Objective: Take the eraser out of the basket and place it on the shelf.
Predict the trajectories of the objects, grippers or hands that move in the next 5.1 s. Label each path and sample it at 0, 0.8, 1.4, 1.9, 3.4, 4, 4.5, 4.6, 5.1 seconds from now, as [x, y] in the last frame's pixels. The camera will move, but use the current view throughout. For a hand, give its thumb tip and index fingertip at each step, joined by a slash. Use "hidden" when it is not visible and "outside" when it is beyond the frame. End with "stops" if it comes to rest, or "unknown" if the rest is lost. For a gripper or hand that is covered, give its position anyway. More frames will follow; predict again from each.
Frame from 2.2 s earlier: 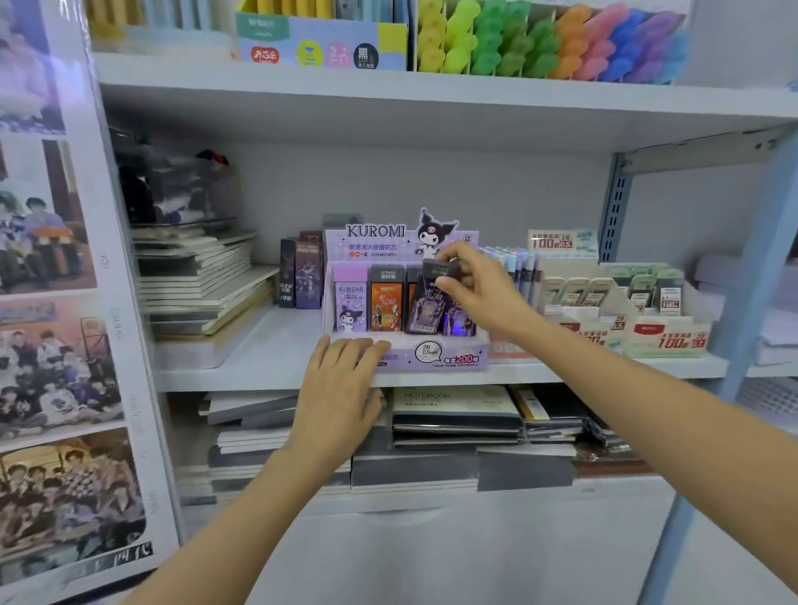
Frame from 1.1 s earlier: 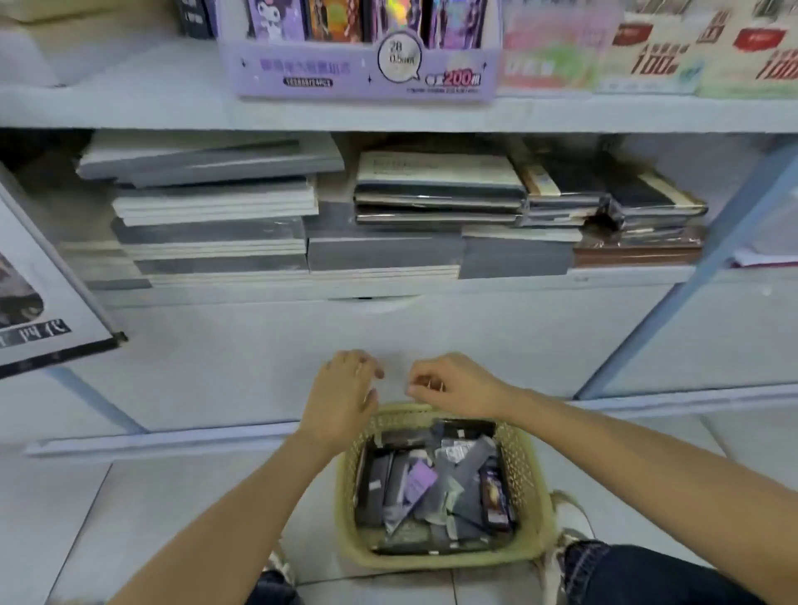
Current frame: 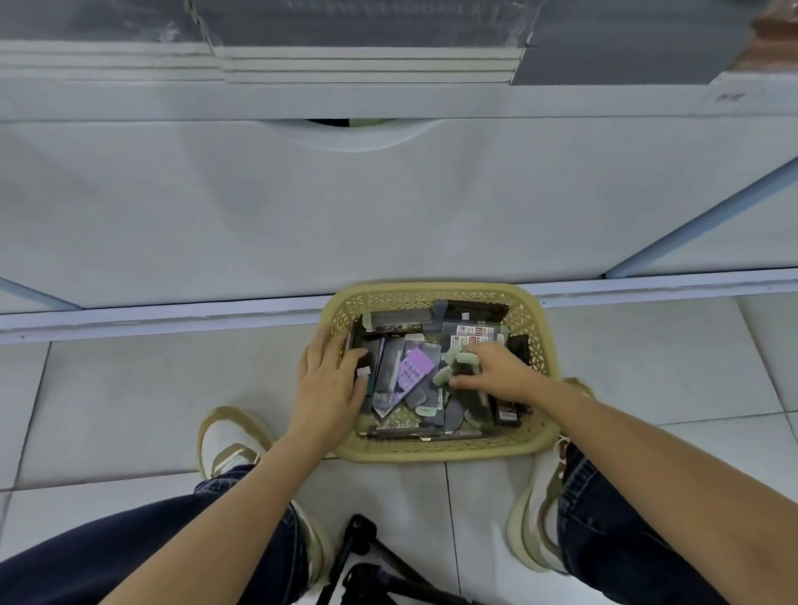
green-capped lead case: [471, 387] [434, 324] [437, 324] [447, 306] hidden hidden hidden hidden hidden
bunch of green-capped lead cases: hidden [397, 329] [400, 324] [409, 310] hidden hidden hidden hidden hidden
left hand: [361, 372]/[360, 351] [406, 344]/[411, 351] [415, 340]/[414, 335] [425, 315]/[434, 319] unknown
right hand: [447, 382]/[457, 376] [418, 300]/[413, 296] [417, 306]/[409, 300] [429, 280]/[417, 284] unknown

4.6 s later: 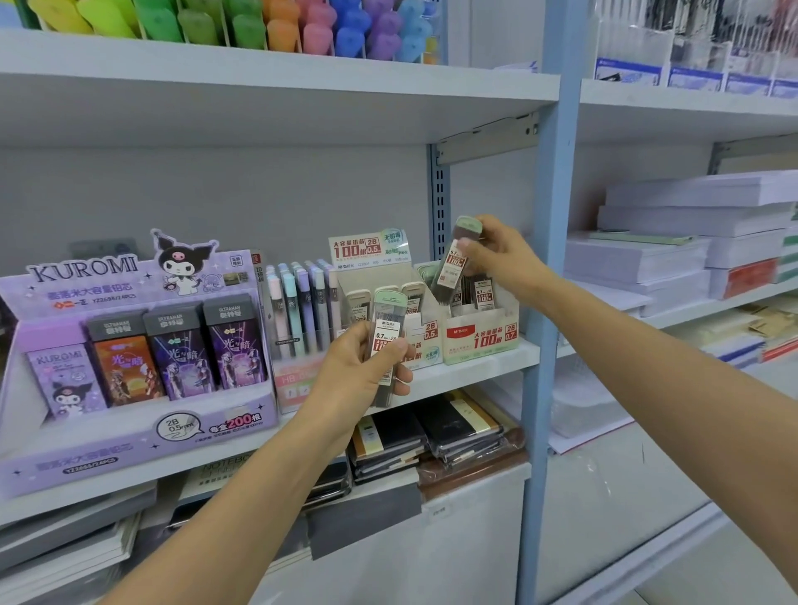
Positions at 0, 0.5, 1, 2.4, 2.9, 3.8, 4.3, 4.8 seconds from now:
green-capped lead case: [455, 259] [464, 273] [473, 276] hidden hidden hidden hidden hidden
bunch of green-capped lead cases: [385, 342] [387, 346] [393, 348] [476, 288] hidden hidden hidden hidden
left hand: [403, 337]/[405, 326] [404, 343]/[404, 331] [413, 345]/[412, 333] [448, 370]/[454, 307] [387, 456]/[400, 429] outside outside outside
right hand: [460, 243]/[454, 236] [468, 252]/[460, 248] [477, 256]/[473, 252] [478, 271]/[469, 265] [457, 325]/[447, 308] outside outside outside

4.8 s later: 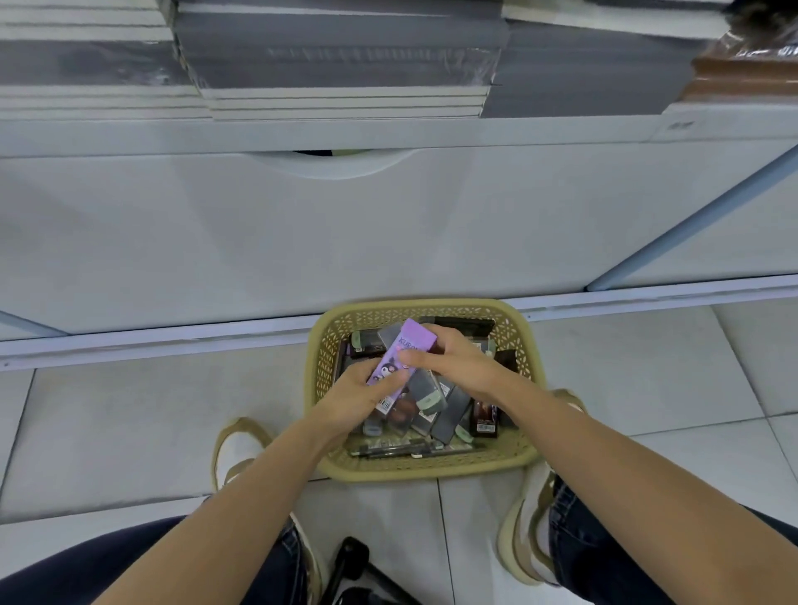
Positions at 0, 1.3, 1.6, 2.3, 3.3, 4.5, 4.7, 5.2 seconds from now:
purple Kuromi lead box: [400, 363] [388, 338] [368, 339] [345, 296] [453, 133] hidden hidden hidden
pair of green-capped lead cases: [424, 387] [425, 355] [415, 354] [415, 330] [519, 243] hidden hidden hidden
left hand: [409, 371]/[412, 372] [419, 369]/[410, 360] [399, 357]/[391, 355] [381, 321]/[370, 315] [519, 215]/[478, 181] unknown
right hand: [400, 355]/[397, 353] [409, 331]/[413, 312] [417, 366]/[411, 344] [442, 292]/[420, 315] [520, 182]/[514, 135] unknown

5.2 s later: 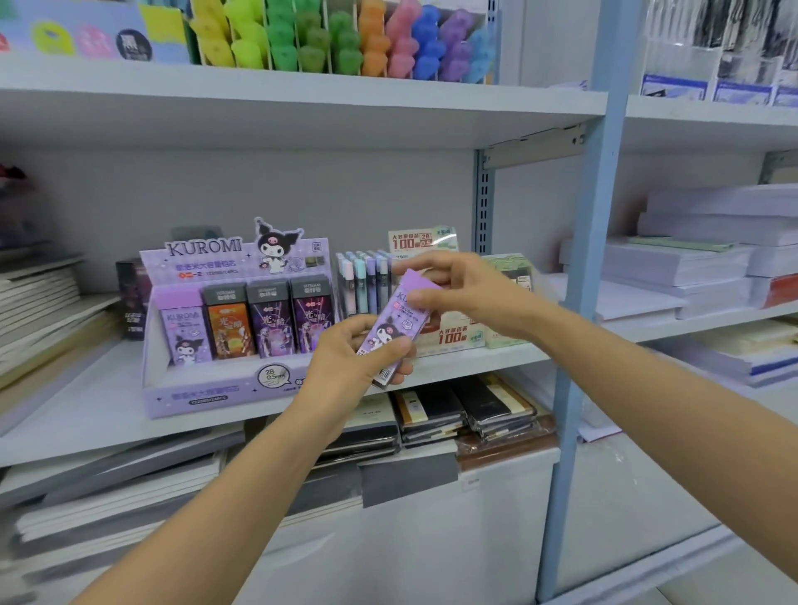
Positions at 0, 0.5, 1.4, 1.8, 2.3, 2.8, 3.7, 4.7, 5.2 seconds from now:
purple Kuromi lead box: [397, 324] [280, 282] [198, 326] [178, 331] stops
left hand: [407, 340]/[401, 328] [217, 418]/[204, 375] [196, 443]/[199, 378] [193, 447]/[198, 380] [215, 529]/[227, 494] outside outside outside outside
right hand: [407, 292]/[394, 272] [294, 260]/[293, 248] [193, 303]/[194, 283] [174, 317]/[163, 273] [200, 434]/[197, 438] outside outside outside outside

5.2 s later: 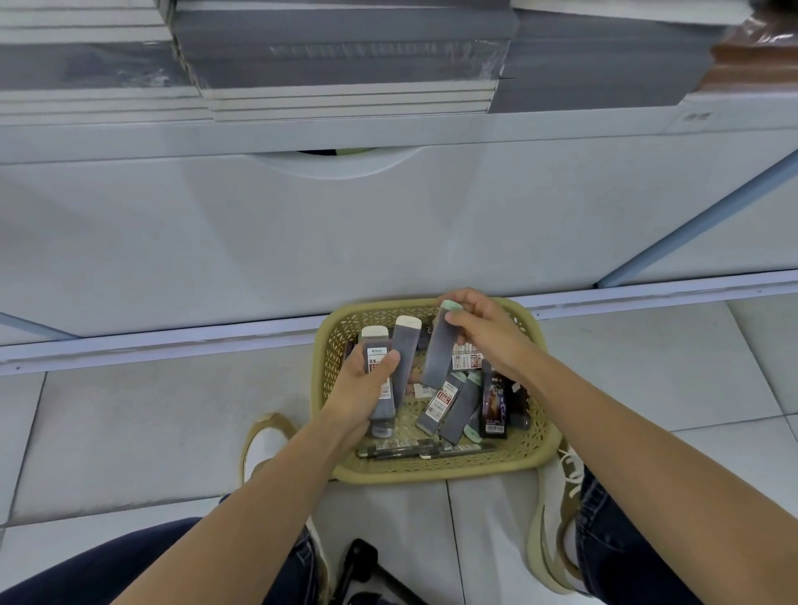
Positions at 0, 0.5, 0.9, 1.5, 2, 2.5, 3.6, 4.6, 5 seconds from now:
green-capped lead case: [440, 344] [462, 368] [460, 351] [457, 310] outside hidden hidden hidden hidden
pair of white-capped lead cases: [389, 365] [398, 379] [407, 364] [409, 320] [659, 28] hidden hidden hidden hidden
left hand: [396, 353]/[395, 344] [409, 355]/[426, 360] [420, 356]/[425, 355] [445, 322]/[443, 322] outside unknown
right hand: [447, 316]/[437, 305] [415, 339]/[413, 331] [423, 309]/[431, 318] [456, 281]/[447, 267] outside unknown

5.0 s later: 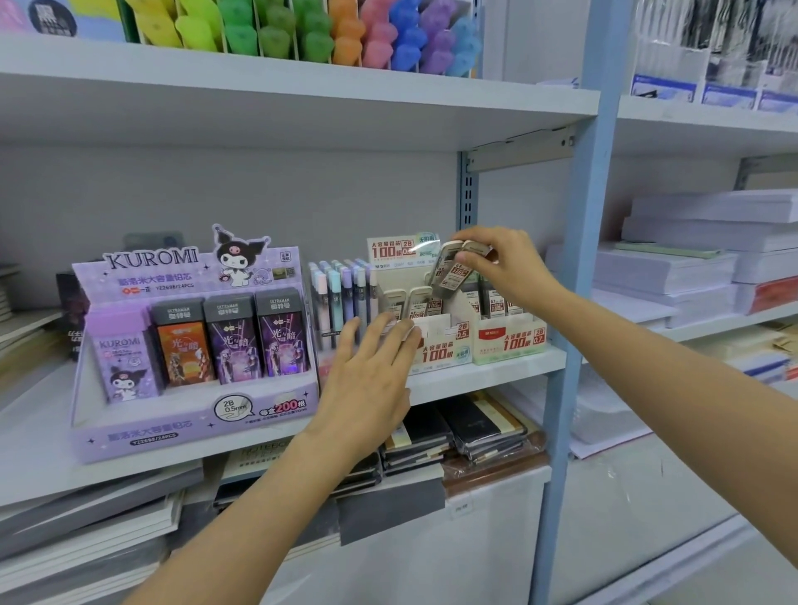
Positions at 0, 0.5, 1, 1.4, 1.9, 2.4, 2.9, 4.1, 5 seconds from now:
pair of white-capped lead cases: [454, 267] [443, 274] [444, 283] [441, 297] [431, 318] hidden hidden hidden hidden
left hand: [406, 380]/[416, 320] [405, 388]/[412, 333] [408, 382]/[418, 326] [409, 385]/[417, 327] outside outside outside outside outside
right hand: [459, 253]/[450, 239] [446, 259]/[438, 236] [445, 270]/[434, 254] [435, 288]/[429, 267] [334, 565]/[335, 570] outside outside outside outside

